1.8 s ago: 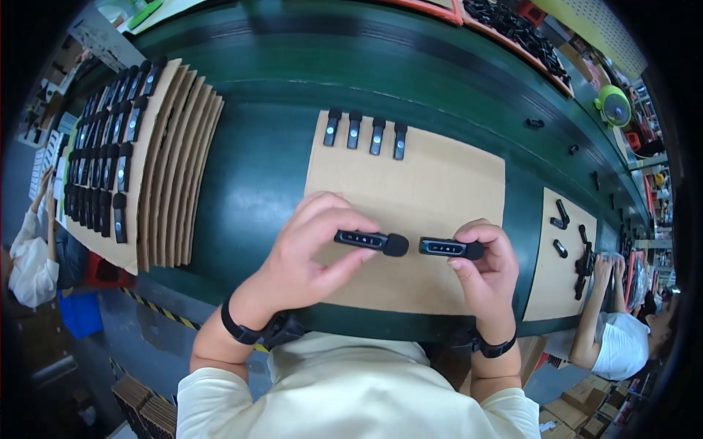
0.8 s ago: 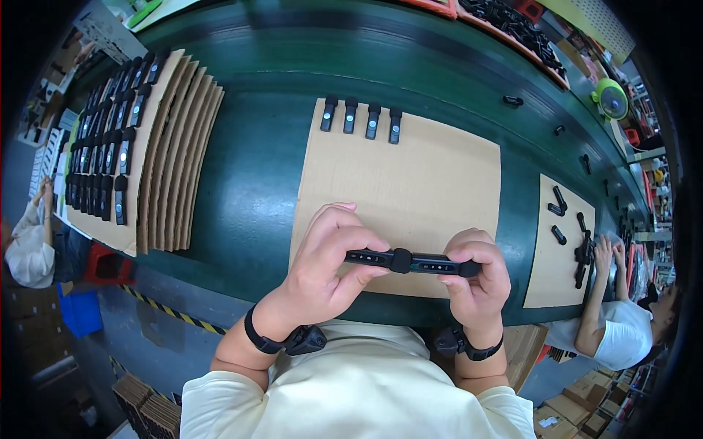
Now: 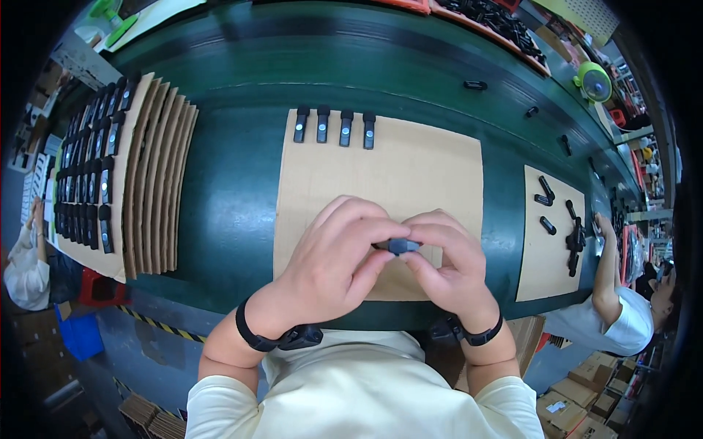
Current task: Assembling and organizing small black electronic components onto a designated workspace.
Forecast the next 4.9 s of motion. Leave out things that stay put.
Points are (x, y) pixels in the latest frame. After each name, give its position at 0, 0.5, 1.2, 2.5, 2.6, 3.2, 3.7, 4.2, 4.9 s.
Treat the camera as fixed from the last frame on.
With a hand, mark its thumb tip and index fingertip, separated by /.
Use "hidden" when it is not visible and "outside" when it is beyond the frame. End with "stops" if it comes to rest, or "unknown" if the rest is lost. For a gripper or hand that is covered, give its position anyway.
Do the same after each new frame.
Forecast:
small black wireless microphone: (411, 246) (407, 144) (395, 137) (391, 138) (391, 138) (386, 138) (383, 135) (387, 134) (391, 136)
small black wireless microphone: (390, 246) (376, 200) (378, 207) (414, 138) stops
small black wireless microphone: (532, 111) (532, 111) (532, 111) (532, 111) (532, 111) (532, 111) (532, 111) (532, 111) (458, 62)
small black wireless microphone: (475, 85) (475, 85) (475, 85) (475, 85) (475, 85) (475, 85) (475, 85) (475, 85) (362, 42)
left hand: (381, 253)/(398, 233) (378, 216)/(384, 198) (379, 221)/(387, 205) (375, 220)/(382, 203) (372, 210)/(379, 191) (386, 158)/(400, 112) (378, 154)/(395, 111) (379, 155)/(395, 111) (322, 56)/(321, 41)
right hand: (406, 251)/(404, 232) (417, 157)/(413, 140) (402, 162)/(401, 148) (411, 132)/(412, 122) (411, 134)/(412, 121) (409, 165)/(405, 119) (403, 163)/(401, 119) (404, 163)/(402, 117) (435, 78)/(432, 62)

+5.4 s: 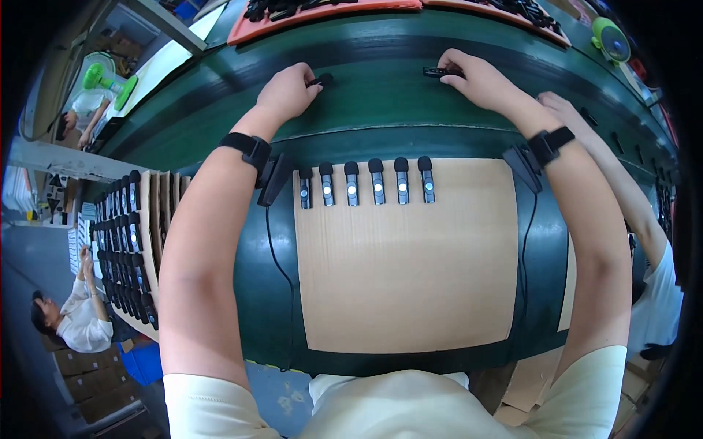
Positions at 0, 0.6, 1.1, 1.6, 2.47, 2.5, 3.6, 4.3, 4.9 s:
small black wireless microphone: (442, 72) (489, 375) (505, 403) (478, 396) (459, 188) (458, 184) (449, 177) (446, 177) (437, 177)
small black wireless microphone: (319, 81) (414, 420) outside outside (413, 271) (412, 266) (467, 217) (471, 178) (471, 179)
left hand: (316, 91)/(307, 82) (399, 344)/(399, 330) (430, 375)/(436, 368) (443, 375)/(461, 370) (419, 267)/(426, 249) (418, 266)/(424, 248) (419, 279)/(428, 259) (448, 198)/(461, 154) (438, 198)/(447, 148)
right hand: (447, 80)/(440, 68) (478, 344)/(495, 320) (486, 370)/(505, 358) (471, 363)/(487, 358) (473, 209)/(468, 194) (471, 205)/(466, 191) (471, 207)/(468, 193) (461, 166)/(460, 156) (461, 166)/(460, 157)

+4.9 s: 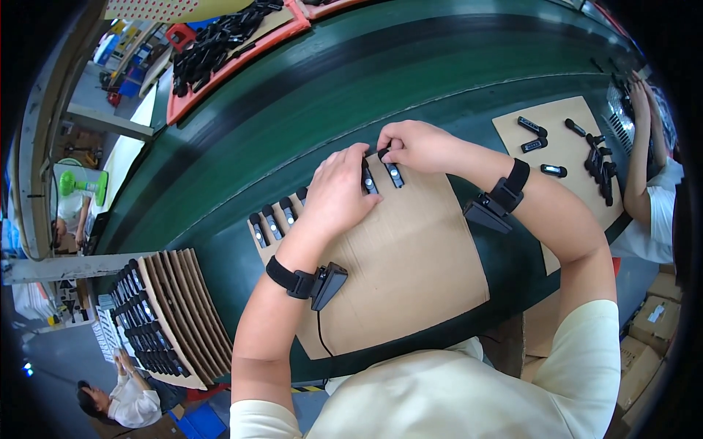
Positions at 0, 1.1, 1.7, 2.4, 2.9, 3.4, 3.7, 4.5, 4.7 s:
small black wireless microphone: (532, 126) (525, 120) (434, 215) (430, 232) (429, 238) (428, 239) (435, 239) (415, 183) (408, 172)
left hand: (374, 196)/(364, 150) (369, 194)/(357, 150) (416, 244)/(409, 213) (417, 248)/(411, 225) (418, 249)/(418, 229) (420, 250)/(418, 229) (427, 250)/(423, 230) (423, 239)/(411, 223) (424, 240)/(412, 224)
right hand: (386, 158)/(385, 150) (516, 121)/(517, 111) (447, 229)/(449, 203) (439, 245)/(437, 224) (437, 246)/(434, 225) (438, 246)/(434, 226) (436, 251)/(437, 230) (432, 207)/(423, 194) (427, 194)/(418, 179)

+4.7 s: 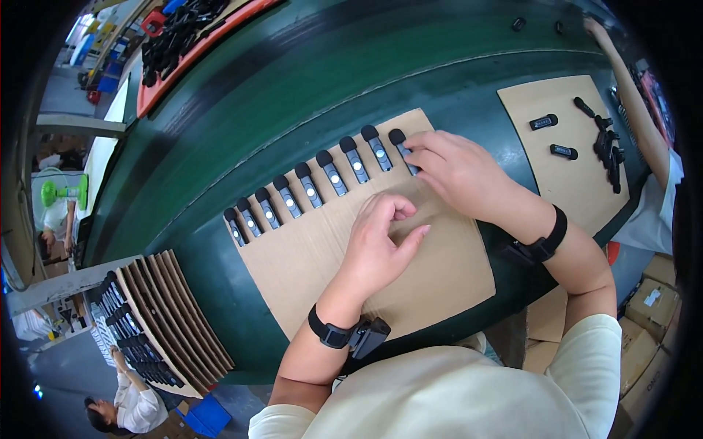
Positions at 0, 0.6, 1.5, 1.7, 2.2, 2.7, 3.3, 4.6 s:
small black wireless microphone: (404, 151) (400, 136) stops
small black wireless microphone: (544, 122) (515, 148) (430, 217) (428, 221) (414, 226) (417, 226) (429, 224) (421, 131)
left hand: (423, 229)/(409, 212) (415, 226)/(404, 213) (405, 233)/(396, 209) (408, 233)/(403, 212) (416, 234)/(405, 212) (418, 235)/(408, 216) (423, 233)/(414, 214) (425, 229)/(414, 207)
right hand: (425, 176)/(415, 160) (523, 132)/(520, 110) (431, 232)/(424, 208) (434, 233)/(429, 213) (434, 233)/(430, 208) (433, 230)/(430, 213) (437, 233)/(432, 215) (442, 153)/(415, 113)

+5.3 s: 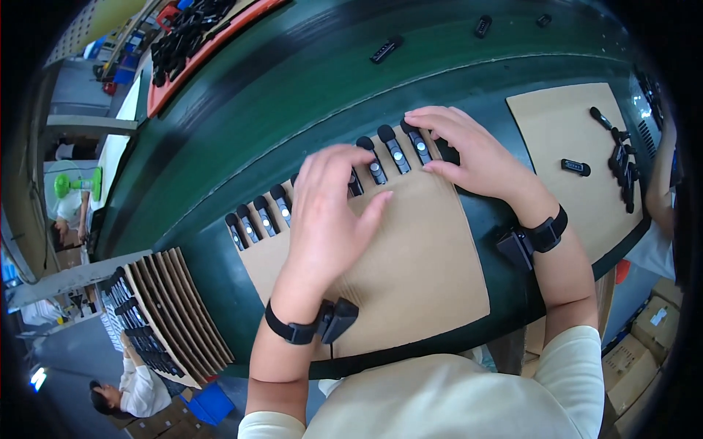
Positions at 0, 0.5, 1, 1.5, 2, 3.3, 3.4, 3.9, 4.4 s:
small black wireless microphone: (386, 49) (386, 49) (386, 49) (386, 49) (386, 49) (264, 110) (266, 106) (267, 269) (278, 313)
small black wireless microphone: (482, 25) (482, 25) (482, 25) (482, 25) (482, 25) (356, 57) (356, 78) (381, 347) (321, 310)
left hand: (382, 201)/(369, 160) (374, 188)/(366, 132) (380, 187)/(370, 130) (397, 176)/(388, 120) (395, 178)/(386, 121) (267, 112)/(253, 111) (268, 110)/(256, 110) (272, 259)/(257, 242) (309, 297)/(290, 287)

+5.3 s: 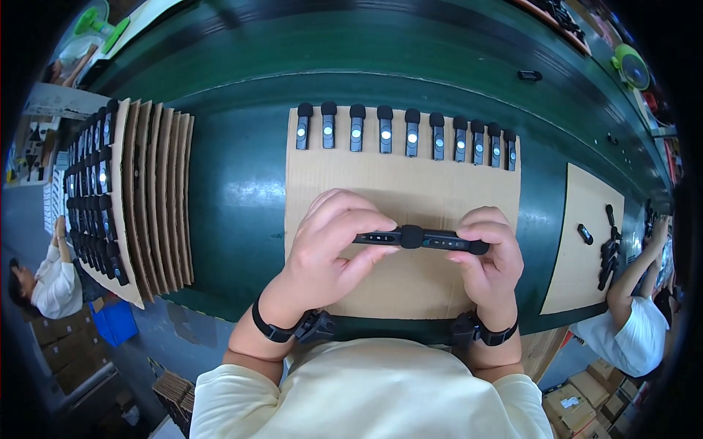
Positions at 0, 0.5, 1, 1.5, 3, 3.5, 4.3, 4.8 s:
small black wireless microphone: (389, 237) (397, 251) (346, 211) (305, 189) (303, 175) stops
small black wireless microphone: (455, 243) (424, 250) (388, 244) (325, 192) (315, 171) stops
small black wireless microphone: (529, 76) (529, 76) (529, 76) (529, 76) (472, 57) (457, 113) (436, 214) (443, 218)
left hand: (390, 249)/(385, 225) (398, 260)/(412, 234) (343, 224)/(347, 202) (303, 220)/(305, 208) (306, 209)/(299, 187) (311, 224)/(300, 200) (380, 242)/(376, 223) (378, 242)/(371, 220)
right hand: (439, 255)/(459, 233) (419, 255)/(422, 235) (403, 246)/(398, 225) (349, 216)/(336, 204) (464, 52)/(455, 33) (439, 108)/(434, 89) (405, 230)/(399, 199) (395, 223)/(399, 195)

